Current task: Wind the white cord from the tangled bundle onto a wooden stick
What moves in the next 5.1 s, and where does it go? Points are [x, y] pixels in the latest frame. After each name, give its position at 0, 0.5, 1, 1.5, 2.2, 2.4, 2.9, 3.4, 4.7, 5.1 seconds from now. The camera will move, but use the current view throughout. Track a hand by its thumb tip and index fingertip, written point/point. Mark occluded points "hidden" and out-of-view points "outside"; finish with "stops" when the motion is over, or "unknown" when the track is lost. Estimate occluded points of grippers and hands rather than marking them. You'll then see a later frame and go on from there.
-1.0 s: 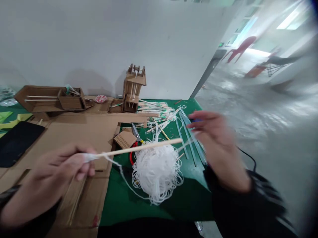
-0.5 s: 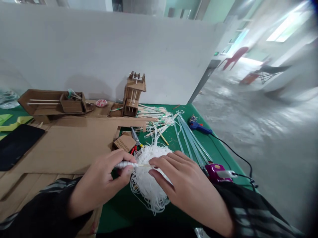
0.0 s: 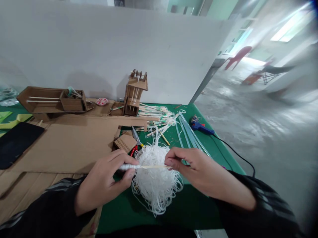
wooden stick wound with white cord: [147, 167] [143, 161] [132, 155] [127, 140] [126, 129] [131, 132] [156, 146] [152, 146] [140, 150] [139, 149]
tangled bundle of white cord: [156, 178] [157, 177] [157, 177] [156, 176] [156, 177] [155, 178] [155, 187] [151, 181] [154, 180] [152, 179]
left hand: [132, 168]/[136, 167] [123, 160]/[130, 157] [106, 152]/[113, 148] [105, 146]/[111, 142] [107, 142]/[109, 137] [111, 143]/[113, 138] [133, 155]/[138, 146] [131, 154]/[139, 147] [143, 154]/[140, 143] [143, 152]/[139, 164]
right hand: [165, 157]/[167, 165] [177, 165]/[180, 173] [183, 149]/[184, 157] [175, 174]/[178, 183] [170, 170]/[172, 179] [175, 162]/[169, 158] [140, 157]/[140, 171] [150, 159]/[151, 162] [159, 150]/[156, 154] [156, 152]/[152, 152]

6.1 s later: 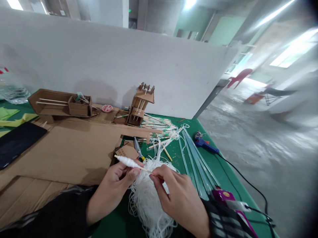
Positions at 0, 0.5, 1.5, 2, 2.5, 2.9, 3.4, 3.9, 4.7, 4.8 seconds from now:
wooden stick wound with white cord: [137, 166] [135, 168] [135, 173] [135, 174] [138, 172] [136, 172] [136, 173] [139, 178] [142, 183] [141, 180]
tangled bundle of white cord: [149, 200] [148, 202] [148, 205] [148, 206] [148, 205] [148, 206] [148, 206] [150, 205] [157, 202] [157, 203]
left hand: [140, 167]/[142, 168] [138, 169]/[143, 168] [141, 174]/[145, 175] [141, 175]/[146, 176] [141, 178]/[147, 173] [133, 176]/[143, 167] [135, 177]/[145, 170] [136, 178]/[146, 173] [138, 183]/[146, 184] [137, 179]/[144, 180]
right hand: [155, 175]/[153, 176] [154, 177]/[149, 180] [154, 180]/[153, 183] [154, 181]/[152, 184] [155, 180]/[152, 185] [153, 180]/[151, 186] [153, 182]/[151, 188] [148, 185]/[148, 177] [209, 160]/[203, 155] [236, 154]/[248, 135]

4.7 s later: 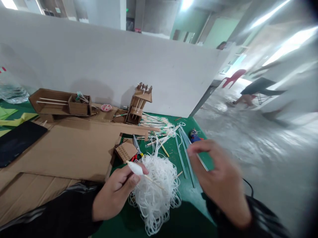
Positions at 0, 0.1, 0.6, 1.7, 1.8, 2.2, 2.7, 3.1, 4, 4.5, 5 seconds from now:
wooden stick wound with white cord: [142, 173] [141, 171] [137, 162] [133, 161] [132, 161] [133, 161] [133, 162] [133, 161] [130, 163] stops
tangled bundle of white cord: [156, 188] [155, 189] [148, 191] stops
left hand: [138, 173]/[145, 174] [137, 170]/[144, 171] [134, 163]/[142, 162] [131, 162]/[139, 160] [131, 163]/[139, 160] [131, 162]/[140, 160] [131, 162]/[140, 159] [130, 162]/[139, 159] [130, 163]/[141, 163] [132, 164]/[142, 162] [133, 165]/[140, 163]
right hand: [200, 151]/[195, 147] [224, 146]/[234, 129] [151, 169]/[148, 172] [151, 163]/[148, 167] [149, 164]/[148, 165] [149, 164]/[148, 165] [149, 164]/[149, 164] [148, 165]/[148, 164] [147, 167]/[147, 167] stops

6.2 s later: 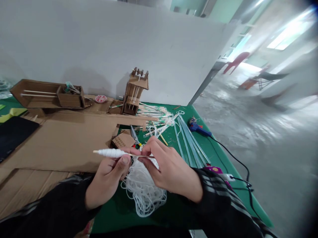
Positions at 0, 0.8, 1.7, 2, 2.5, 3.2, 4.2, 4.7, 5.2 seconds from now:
wooden stick wound with white cord: [123, 154] [122, 155] [124, 153] [126, 153] [125, 153] [126, 153] [128, 153] [128, 151] [129, 151]

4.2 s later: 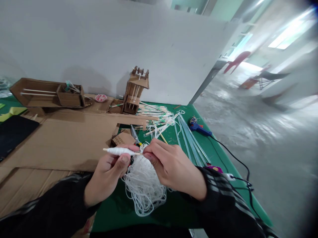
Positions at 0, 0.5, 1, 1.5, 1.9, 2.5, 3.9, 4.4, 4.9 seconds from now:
wooden stick wound with white cord: [128, 152] [129, 150] [130, 150] [130, 153] [131, 153] [130, 154] hidden hidden [112, 210]
tangled bundle of white cord: [144, 181] [143, 182] [143, 182] [143, 182] [144, 182] [144, 181] [151, 171] stops
right hand: [146, 155]/[145, 156] [144, 157]/[142, 155] [145, 156]/[143, 154] [147, 156]/[145, 158] [145, 157]/[145, 157] [148, 155]/[145, 160] [150, 191]/[148, 191] [143, 193]/[145, 191] [139, 184]/[138, 177]

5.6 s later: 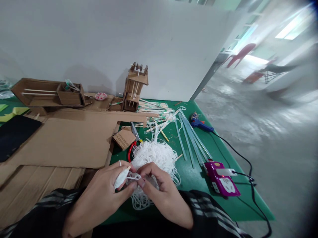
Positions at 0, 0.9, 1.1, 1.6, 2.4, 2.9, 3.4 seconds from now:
left hand: [135, 179]/[136, 175] [130, 183]/[125, 191] [127, 179]/[125, 186] [127, 175]/[124, 182] [134, 177]/[132, 179] [132, 179]/[120, 184] [125, 183]/[120, 185]
right hand: [140, 178]/[140, 180] [145, 166]/[145, 174] [139, 178]/[138, 180] [139, 180]/[140, 184] [134, 186]/[140, 183] [138, 174]/[141, 182] [141, 173]/[144, 178]

